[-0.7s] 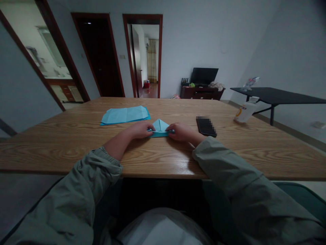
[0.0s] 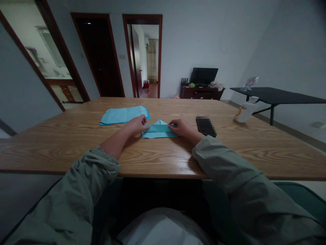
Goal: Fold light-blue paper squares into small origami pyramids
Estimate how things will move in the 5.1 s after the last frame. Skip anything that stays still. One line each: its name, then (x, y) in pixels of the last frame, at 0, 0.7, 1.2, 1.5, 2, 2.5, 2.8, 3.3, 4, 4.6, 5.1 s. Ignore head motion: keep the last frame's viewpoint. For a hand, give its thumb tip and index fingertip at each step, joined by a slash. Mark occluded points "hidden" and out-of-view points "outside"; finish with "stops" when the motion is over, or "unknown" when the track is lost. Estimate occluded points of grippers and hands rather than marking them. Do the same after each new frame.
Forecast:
folded light-blue origami paper: (160, 130) (160, 130) (160, 130) (160, 130) (161, 130) (162, 130) (164, 123) (163, 111) (161, 129) stops
left hand: (149, 127)/(147, 123) (150, 131)/(150, 130) (150, 130)/(150, 130) (150, 130)/(151, 129) (151, 130)/(151, 129) (153, 131)/(151, 131) (156, 127)/(156, 126) (154, 109)/(157, 110) (146, 130)/(149, 129) (147, 138)/(149, 132) (144, 137)/(151, 132)
right hand: (169, 126)/(169, 126) (172, 128)/(169, 121) (174, 127)/(175, 126) (172, 127)/(171, 128) (172, 127)/(172, 125) (173, 129)/(176, 126) (171, 120)/(171, 114) (171, 114)/(172, 106) (173, 126)/(172, 123) (171, 129)/(172, 128) (172, 139)/(169, 129)

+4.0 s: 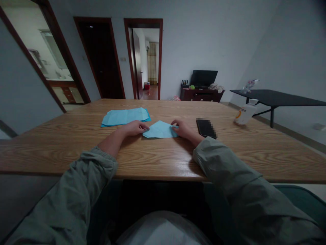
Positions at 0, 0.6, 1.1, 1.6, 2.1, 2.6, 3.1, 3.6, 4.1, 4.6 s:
left hand: (146, 132)/(149, 130) (147, 140)/(149, 134) (144, 139)/(151, 133) (141, 137)/(149, 133) (145, 135)/(146, 134) (148, 139)/(148, 132) (142, 136)/(150, 128) (145, 132)/(144, 132) stops
right hand: (173, 128)/(171, 125) (170, 131)/(172, 130) (171, 140)/(168, 131) (175, 137)/(169, 131) (176, 139)/(168, 131) (171, 140)/(169, 131) (171, 132)/(170, 133) (173, 131)/(171, 132) (177, 127)/(174, 123) (177, 127)/(175, 127)

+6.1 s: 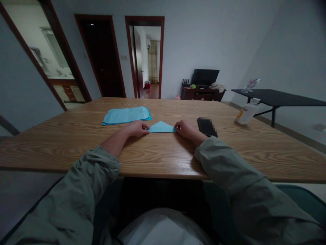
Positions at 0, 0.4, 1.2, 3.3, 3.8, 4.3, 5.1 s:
left hand: (149, 133)/(149, 131) (148, 132)/(146, 132) (157, 124)/(156, 121) unknown
right hand: (178, 129)/(175, 128) (167, 133)/(174, 132) (166, 128)/(169, 125) (169, 133)/(168, 132) (169, 135)/(166, 130) (169, 136)/(167, 132) (169, 130)/(165, 123)

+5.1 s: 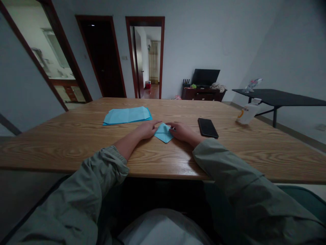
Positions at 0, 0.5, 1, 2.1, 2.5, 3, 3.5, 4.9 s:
folded light-blue origami paper: (164, 133) (162, 135) (162, 135) (167, 114) (166, 115) (168, 120) (171, 121) (166, 119)
left hand: (158, 128)/(162, 122) (161, 129)/(160, 125) (166, 128)/(164, 125) (165, 115)/(164, 117) (165, 116)/(162, 118) (166, 122)/(165, 115) (166, 121)/(163, 120) (164, 114)/(161, 118)
right hand: (170, 130)/(166, 123) (165, 133)/(165, 131) (165, 133)/(164, 121) (172, 116)/(171, 116) (170, 120)/(170, 119) (170, 121)/(170, 117) (172, 118)/(172, 118) (171, 120)/(173, 111)

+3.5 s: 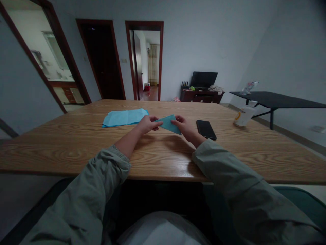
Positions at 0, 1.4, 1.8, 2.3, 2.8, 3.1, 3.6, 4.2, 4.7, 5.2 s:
folded light-blue origami paper: (169, 123) (164, 121) (169, 122) (168, 123) (165, 126) (166, 125) (164, 125) (164, 128) stops
left hand: (164, 123)/(161, 122) (162, 116)/(160, 120) (169, 120)/(167, 118) (170, 125)/(168, 117) (164, 124)/(165, 118) (162, 122)/(164, 117) (161, 121)/(163, 118) (166, 127)/(165, 125) stops
right hand: (171, 120)/(171, 120) (169, 122)/(172, 113) (165, 125)/(164, 116) (167, 126)/(161, 119) (170, 126)/(167, 115) (172, 125)/(168, 116) (171, 125)/(165, 119) (167, 125)/(166, 125) (167, 125)/(166, 126) (167, 126)/(164, 124)

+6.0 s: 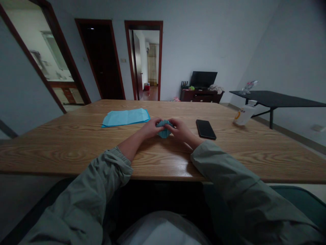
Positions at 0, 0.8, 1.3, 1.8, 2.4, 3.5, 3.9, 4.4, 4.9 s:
folded light-blue origami paper: (164, 129) (161, 121) (160, 119) (163, 118) (163, 121) (166, 120) stops
left hand: (166, 128)/(165, 126) (165, 121)/(159, 119) (160, 121)/(158, 109) (160, 125)/(163, 117) (164, 122)/(163, 120) (163, 123)/(163, 123) (163, 121)/(161, 122) (164, 121)/(161, 125) (163, 121)/(162, 118)
right hand: (166, 125)/(165, 126) (167, 128)/(164, 118) (166, 130)/(163, 116) (169, 125)/(165, 120) (169, 122)/(167, 121) (171, 123)/(168, 122) (171, 122)/(168, 122) (170, 121)/(171, 127) (169, 123)/(167, 117)

